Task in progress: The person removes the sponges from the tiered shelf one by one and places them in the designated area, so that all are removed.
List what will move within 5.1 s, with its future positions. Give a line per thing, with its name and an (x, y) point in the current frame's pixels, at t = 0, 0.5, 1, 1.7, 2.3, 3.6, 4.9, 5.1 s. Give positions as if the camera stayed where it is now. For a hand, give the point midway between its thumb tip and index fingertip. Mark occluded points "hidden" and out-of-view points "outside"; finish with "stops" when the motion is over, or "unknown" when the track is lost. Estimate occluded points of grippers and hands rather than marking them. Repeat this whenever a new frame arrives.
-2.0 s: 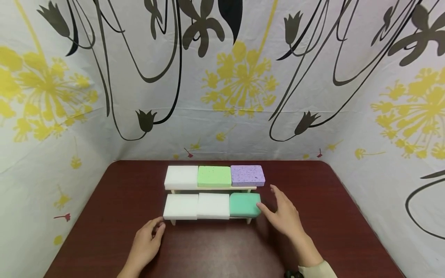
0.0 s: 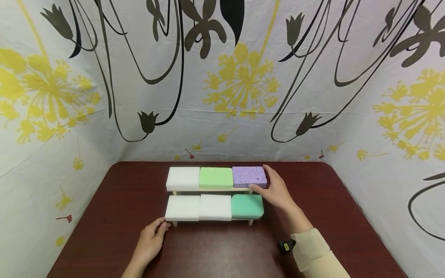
purple speckled sponge: (250, 177) (250, 177) (249, 177) (259, 176) (270, 176) (274, 189) stops
right hand: (261, 175) (259, 175) (257, 176) (267, 176) (279, 177) (281, 188) (278, 178) (275, 175)

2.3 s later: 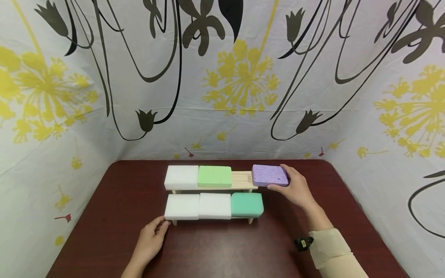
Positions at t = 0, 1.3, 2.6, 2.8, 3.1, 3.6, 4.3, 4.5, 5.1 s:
purple speckled sponge: (270, 175) (274, 189) (276, 192) stops
right hand: (279, 176) (281, 187) (278, 176) (275, 174) (267, 173) (258, 173) (247, 173) (244, 173) (236, 174)

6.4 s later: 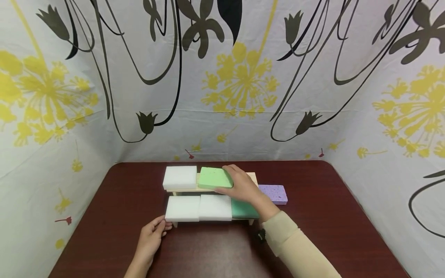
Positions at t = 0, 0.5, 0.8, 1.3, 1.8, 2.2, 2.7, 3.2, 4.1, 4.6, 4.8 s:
light green sponge: (216, 178) (226, 177) (233, 177) (244, 176) (250, 176) (253, 176) (260, 177) (267, 180) (281, 180) (286, 186) (289, 188)
right hand: (222, 178) (232, 176) (239, 176) (250, 176) (256, 176) (260, 176) (266, 177) (274, 180) (287, 182) (292, 188) (295, 190)

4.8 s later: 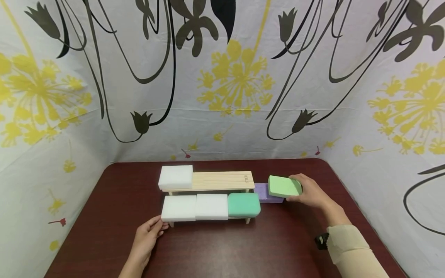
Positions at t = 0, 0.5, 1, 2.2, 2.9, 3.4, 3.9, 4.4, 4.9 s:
light green sponge: (284, 187) (294, 190) (300, 188) (294, 194) stops
right hand: (291, 188) (301, 191) (306, 191) (305, 177) (283, 170) (273, 170) (253, 167) (235, 168) (222, 171)

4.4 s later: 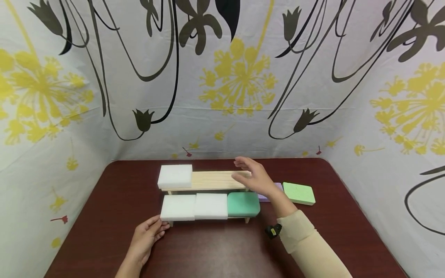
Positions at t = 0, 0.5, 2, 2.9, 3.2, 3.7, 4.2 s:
white sponge: (175, 176) (175, 176) (175, 176) (175, 176) (176, 176) (183, 173) (195, 173)
right hand: (237, 168) (225, 169) (200, 172) (189, 174) (188, 174) (196, 172) (208, 172)

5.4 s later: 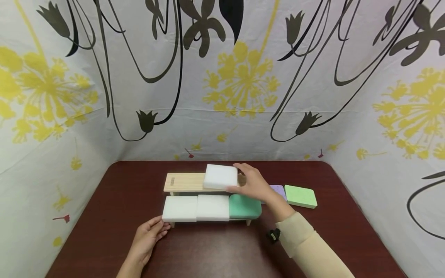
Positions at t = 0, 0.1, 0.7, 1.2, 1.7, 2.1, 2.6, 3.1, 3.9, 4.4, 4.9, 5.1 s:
white sponge: (220, 177) (222, 177) (232, 178) (242, 179) (252, 179) (260, 180) (269, 182) (277, 185) (279, 203) (276, 213) stops
right hand: (234, 177) (235, 177) (245, 178) (255, 179) (264, 179) (273, 180) (281, 182) (289, 186) (291, 203) (287, 212) (285, 208) (282, 205)

